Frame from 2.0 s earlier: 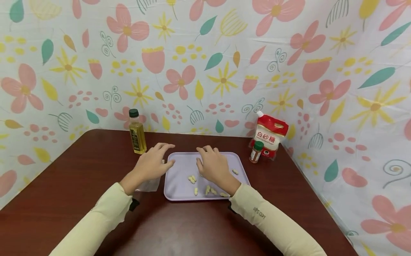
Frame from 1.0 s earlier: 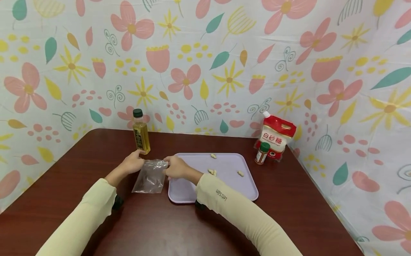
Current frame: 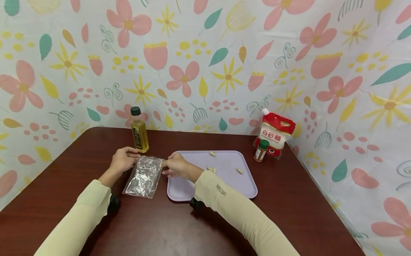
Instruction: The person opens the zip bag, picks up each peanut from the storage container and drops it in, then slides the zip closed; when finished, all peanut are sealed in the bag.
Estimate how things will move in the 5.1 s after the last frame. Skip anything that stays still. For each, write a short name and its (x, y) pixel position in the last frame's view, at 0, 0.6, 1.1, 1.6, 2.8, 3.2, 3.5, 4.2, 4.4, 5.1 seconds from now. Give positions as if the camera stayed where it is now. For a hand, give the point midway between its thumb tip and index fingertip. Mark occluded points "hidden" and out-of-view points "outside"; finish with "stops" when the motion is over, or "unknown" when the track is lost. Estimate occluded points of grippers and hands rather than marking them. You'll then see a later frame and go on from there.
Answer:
clear plastic zip bag: (144, 177) (147, 179) (154, 182) (179, 177) (201, 185) (197, 191) (196, 189) (195, 188) (196, 189) (196, 191)
left hand: (146, 155) (150, 151) (160, 151) (178, 157) (200, 163) (201, 170) (202, 174) (203, 175) (203, 175) (206, 180)
right hand: (171, 162) (175, 163) (186, 167) (194, 166) (203, 172) (214, 177) (221, 182) (224, 194) stops

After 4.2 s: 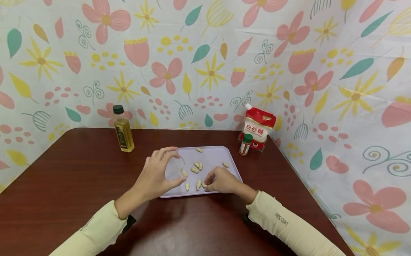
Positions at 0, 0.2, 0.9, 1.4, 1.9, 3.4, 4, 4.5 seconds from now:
clear plastic zip bag: (173, 169) (173, 168) (175, 172) (176, 173) (182, 173) (180, 172) (184, 171) (185, 172)
left hand: (189, 169) (189, 169) (192, 173) (194, 175) (200, 175) (197, 162) (201, 167) (201, 169)
right hand: (211, 188) (212, 188) (213, 185) (211, 182) (202, 167) (204, 171) (197, 166) (193, 170)

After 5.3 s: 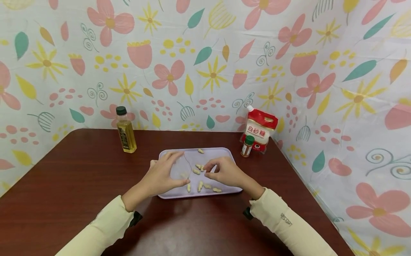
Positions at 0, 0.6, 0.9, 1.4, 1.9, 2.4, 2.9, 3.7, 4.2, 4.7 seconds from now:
peanut in shell: (207, 186) (207, 186) (207, 186) (206, 181) (199, 165) (188, 162) (187, 163) hidden hidden hidden
right hand: (210, 173) (215, 187) (215, 188) (214, 182) (207, 167) (197, 163) (195, 164) (206, 171) (210, 177) (208, 183)

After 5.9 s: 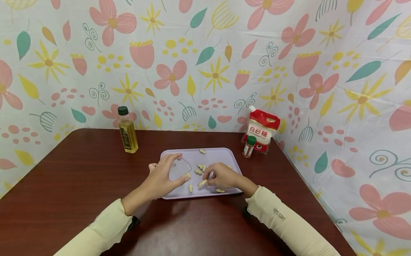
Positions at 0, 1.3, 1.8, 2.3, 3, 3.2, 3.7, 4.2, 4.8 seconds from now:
peanut in shell: (202, 183) (198, 165) (189, 165) hidden hidden hidden hidden hidden hidden
right hand: (211, 183) (207, 167) (198, 167) (194, 168) (200, 171) (199, 177) (197, 185) (197, 188) (197, 191)

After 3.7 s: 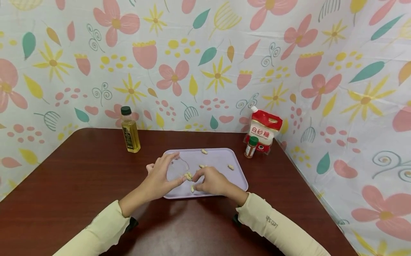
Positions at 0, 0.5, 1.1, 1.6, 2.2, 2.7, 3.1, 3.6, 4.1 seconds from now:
peanut in shell: (192, 189) (193, 189) (192, 190) (192, 190) (192, 183) (193, 167) (189, 167) hidden hidden
right hand: (199, 185) (199, 188) (199, 191) (199, 193) (199, 185) (201, 170) (196, 168) stops

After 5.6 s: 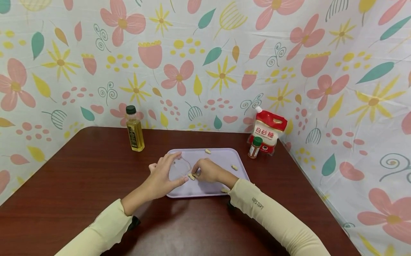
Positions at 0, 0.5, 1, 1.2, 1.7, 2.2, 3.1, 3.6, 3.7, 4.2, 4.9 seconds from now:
peanut in shell: (194, 175) (195, 174) (196, 163) (195, 161) (188, 165) hidden hidden hidden hidden hidden hidden
peanut in shell: (191, 177) (191, 177) (191, 177) (191, 177) (191, 177) (191, 177) (191, 177) (191, 177) (192, 177) (191, 176) (195, 161)
right hand: (201, 176) (202, 175) (201, 165) (200, 162) (193, 166) (197, 163) (197, 169) (196, 175) (197, 176) (198, 177) (202, 163)

